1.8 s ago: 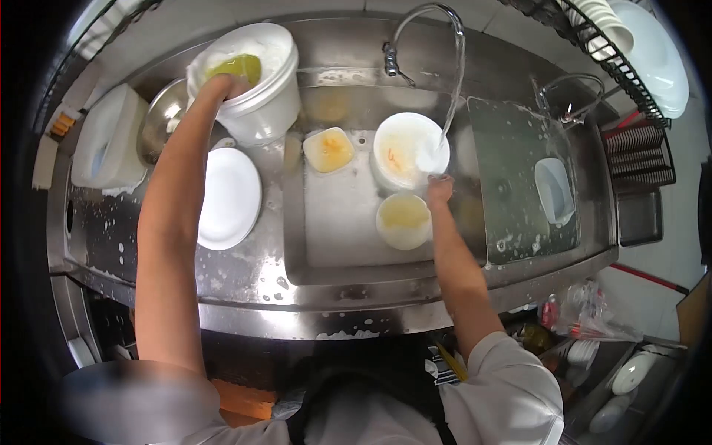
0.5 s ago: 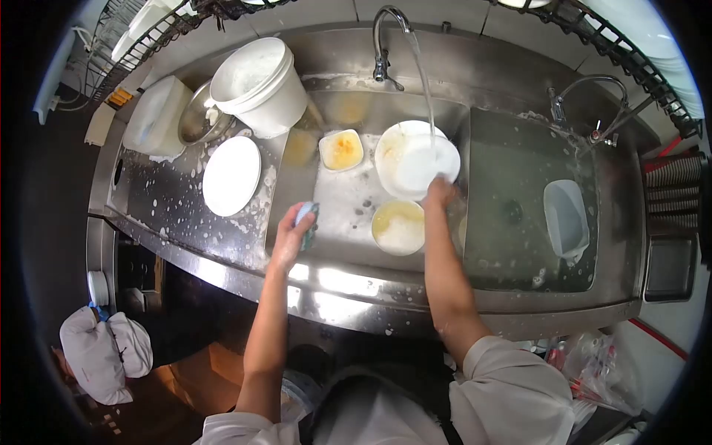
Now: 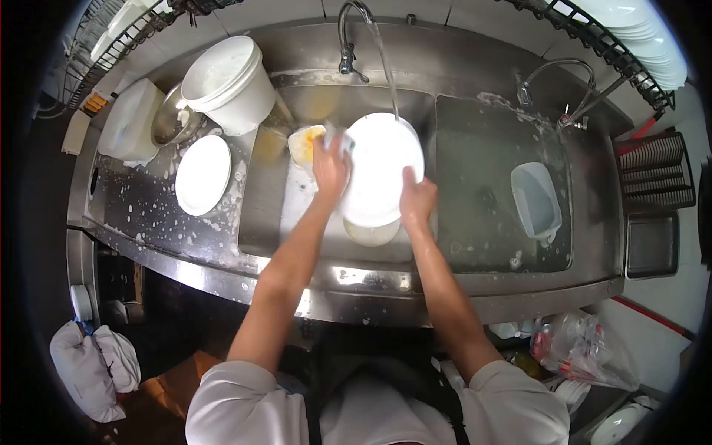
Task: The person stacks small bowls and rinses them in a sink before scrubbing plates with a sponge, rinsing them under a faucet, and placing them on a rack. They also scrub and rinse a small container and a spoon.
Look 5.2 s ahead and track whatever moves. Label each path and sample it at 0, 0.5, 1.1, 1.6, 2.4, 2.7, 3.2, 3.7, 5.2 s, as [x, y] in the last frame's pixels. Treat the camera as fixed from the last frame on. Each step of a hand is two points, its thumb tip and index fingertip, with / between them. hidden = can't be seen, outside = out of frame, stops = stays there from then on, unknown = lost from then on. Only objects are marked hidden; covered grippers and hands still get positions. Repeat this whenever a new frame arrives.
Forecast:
blue and green sponge: [339, 147] [329, 136] [239, 179] [230, 136] [224, 80] [231, 70] [216, 67] [262, 116] [369, 203]
white round plate: [380, 169] [364, 178] [303, 164] [260, 206] [201, 176] stops
white round plate: [371, 143] [371, 143] [371, 143] [371, 143] [376, 145] [377, 145] [373, 151] [371, 125] [405, 158]
left hand: [354, 154]/[349, 138] [337, 143]/[323, 127] [255, 184]/[254, 174] [208, 206]/[225, 193] [231, 94]/[235, 90] [227, 77]/[227, 64] [218, 71]/[210, 60] [262, 112]/[252, 100] [370, 188]/[374, 184]
right hand: [408, 166]/[407, 180] [392, 167]/[389, 174] [315, 178]/[314, 172] [272, 195]/[277, 193] [396, 172]/[412, 174] [392, 148]/[406, 147] [408, 156]/[416, 158] [394, 119]/[400, 121] [425, 172]/[421, 184]

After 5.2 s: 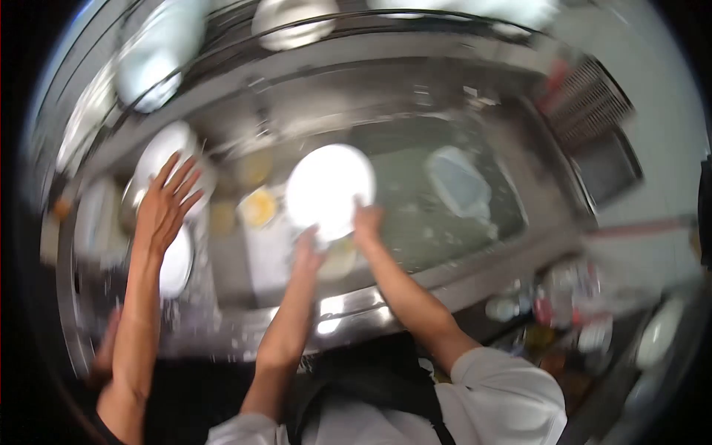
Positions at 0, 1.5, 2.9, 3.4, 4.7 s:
blue and green sponge: [317, 240] [545, 244] [581, 296] [588, 306] [581, 291]
white round plate: [330, 191] [553, 274] [569, 300] [569, 297] [574, 310]
left hand: [313, 227]/[317, 223] [551, 258]/[543, 242] [577, 308]/[583, 302] [584, 312]/[591, 308] [576, 302]/[582, 295]
right hand: [354, 197]/[356, 209] [572, 299]/[568, 293] [588, 320]/[576, 316] [585, 320]/[577, 319] [590, 331]/[582, 329]

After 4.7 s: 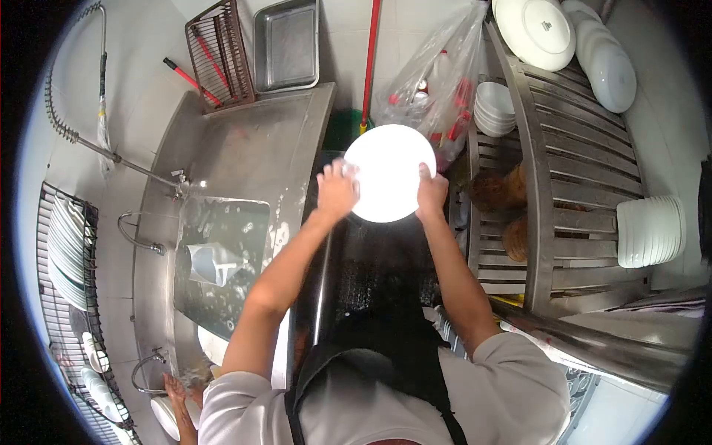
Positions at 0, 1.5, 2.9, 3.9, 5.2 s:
blue and green sponge: [348, 172] [365, 210] [207, 272] [271, 169] outside
white round plate: [388, 174] [358, 181] [226, 224] [298, 129] [228, 442]
left hand: [359, 184]/[357, 169] [366, 220]/[367, 202] [214, 257]/[209, 254] [281, 157]/[274, 156] outside
right hand: [422, 166]/[419, 173] [394, 166]/[388, 173] [241, 213]/[241, 210] [323, 136]/[318, 134] [211, 351]/[216, 349]

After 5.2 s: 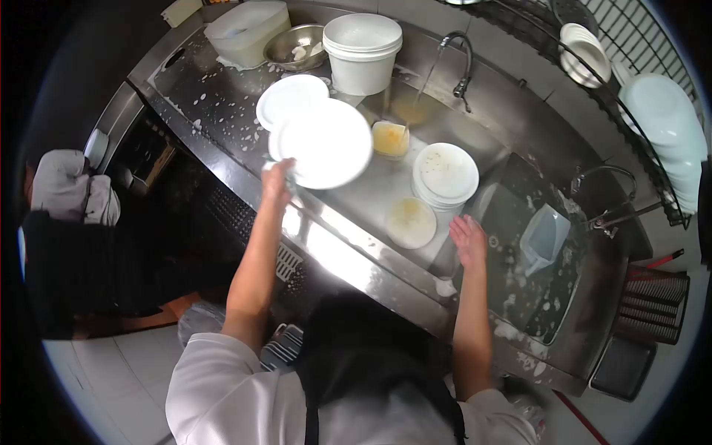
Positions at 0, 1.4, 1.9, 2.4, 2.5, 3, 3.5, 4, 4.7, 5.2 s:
blue and green sponge: [279, 174] [420, 33] [440, 152] [427, 156] [432, 138] [390, 168] [328, 138] [282, 135] [363, 44] [404, 61]
white round plate: [322, 144] [293, 105] [293, 105] [293, 105] [293, 105] [293, 105] [293, 105] [293, 105] hidden hidden
white round plate: [447, 172] [442, 165] [446, 139] [424, 174] [417, 179] [421, 149] [379, 132] [339, 123] [290, 102] [290, 102]
white round plate: hidden [457, 180] [457, 180] [457, 180] [457, 180] [457, 180] [457, 180] [457, 180] [448, 180] [442, 175]
curved chrome faucet spout: [459, 37] [466, 46] [474, 54] stops
left hand: [294, 161]/[294, 159] [419, 31]/[429, 23] [430, 150]/[436, 136] [428, 169]/[432, 155] [433, 150]/[430, 133] [397, 158]/[394, 149] [350, 133]/[348, 131] [270, 125]/[287, 120] [355, 62]/[359, 63] [408, 68]/[410, 59]
right hand: [473, 219]/[467, 216] [443, 182]/[444, 181] [469, 154]/[465, 157] [458, 176]/[448, 187] [457, 179]/[449, 188] [438, 173]/[432, 170] [397, 145]/[401, 147] [354, 122]/[358, 127] [447, 203]/[455, 213] [445, 192]/[446, 196]

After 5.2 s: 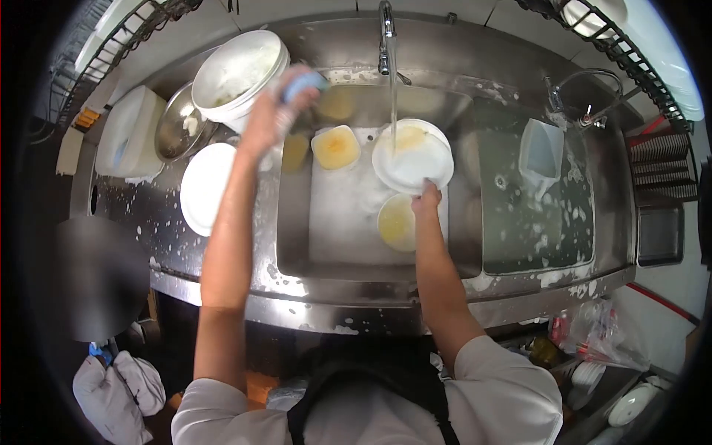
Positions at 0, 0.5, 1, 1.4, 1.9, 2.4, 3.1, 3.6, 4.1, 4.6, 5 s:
blue and green sponge: [304, 86] [376, 155] [371, 219] [336, 191] [292, 207] [381, 177] [291, 221] [194, 256] [186, 171] [231, 180] [190, 101]
white round plate: [412, 158] [371, 203] [395, 196] [389, 170] [354, 183] [361, 198] [312, 167] [255, 183] [214, 198] [208, 203] [208, 203]
left hand: [314, 92]/[309, 76] [386, 177]/[382, 167] [400, 224]/[393, 207] [355, 191]/[350, 191] [317, 198]/[318, 194] [385, 183]/[376, 154] [286, 206]/[287, 197] [183, 248]/[191, 232] [198, 184]/[199, 185] [228, 188]/[221, 179] [191, 110]/[190, 93]
right hand: [426, 177]/[428, 178] [417, 182]/[416, 197] [432, 185]/[417, 190] [421, 177]/[416, 174] [386, 182]/[383, 174] [398, 189]/[396, 195] [340, 188]/[345, 181] [271, 174]/[278, 171] [232, 209]/[248, 182] [421, 182]/[433, 185] [422, 181]/[429, 188]

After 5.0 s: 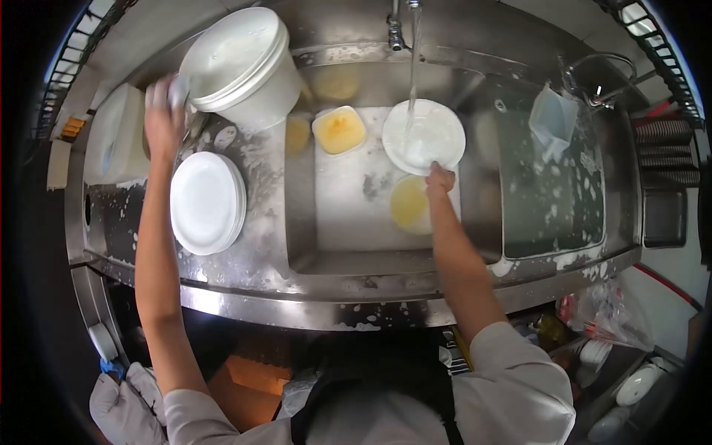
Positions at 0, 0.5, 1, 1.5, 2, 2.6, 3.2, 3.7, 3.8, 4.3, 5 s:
blue and green sponge: [176, 93] [240, 35] [366, 133] [328, 177] [234, 232] [269, 235] [323, 203] [397, 189] [387, 174] [295, 193] [256, 248]
white round plate: [424, 137] [382, 135] [360, 180] [384, 144] [285, 185] [200, 205] [200, 205] [200, 205] [200, 205] [200, 205] hidden
white round plate: hidden [434, 135] [434, 135] [434, 135] [434, 135] [420, 137] [404, 126] [398, 174] [392, 178] [346, 165] [192, 215]
left hand: [178, 104]/[175, 84] [242, 52]/[239, 33] [374, 167]/[371, 148] [350, 168]/[342, 164] [260, 226]/[264, 216] [269, 224]/[276, 218] [325, 192]/[322, 184] [400, 194]/[396, 178] [404, 178]/[396, 156] [320, 192]/[313, 185] [239, 236]/[251, 228]
right hand: [434, 163]/[440, 170] [415, 138]/[413, 138] [413, 158]/[407, 174] [415, 164]/[411, 160] [314, 178]/[312, 170] [422, 161]/[425, 164] [410, 147]/[409, 143] [438, 166]/[429, 174] [436, 169]/[429, 174] [381, 169]/[376, 163] [235, 191]/[246, 190]

